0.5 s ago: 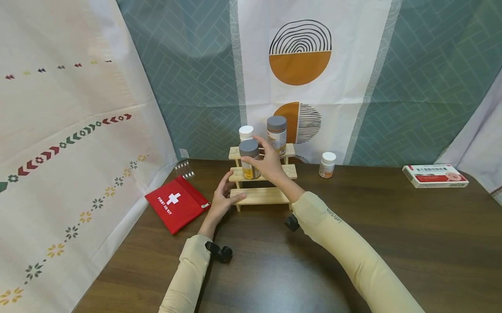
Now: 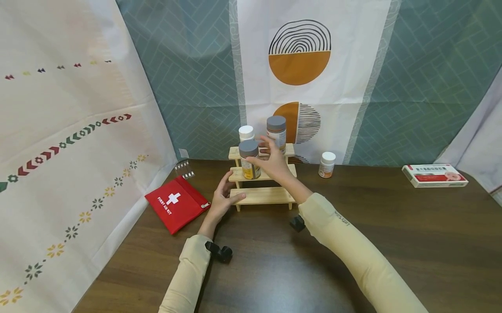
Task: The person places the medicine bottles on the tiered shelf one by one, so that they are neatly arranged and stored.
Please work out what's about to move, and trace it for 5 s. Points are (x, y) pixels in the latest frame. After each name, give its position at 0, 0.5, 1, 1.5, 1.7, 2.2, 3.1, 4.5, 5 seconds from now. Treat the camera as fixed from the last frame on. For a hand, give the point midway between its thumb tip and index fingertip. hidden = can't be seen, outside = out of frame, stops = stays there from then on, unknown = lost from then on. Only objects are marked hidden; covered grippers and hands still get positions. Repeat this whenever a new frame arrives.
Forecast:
right hand: (252, 146) (273, 141) (324, 129) (337, 140) (336, 143) (330, 149) (326, 152) (329, 160) (332, 156)

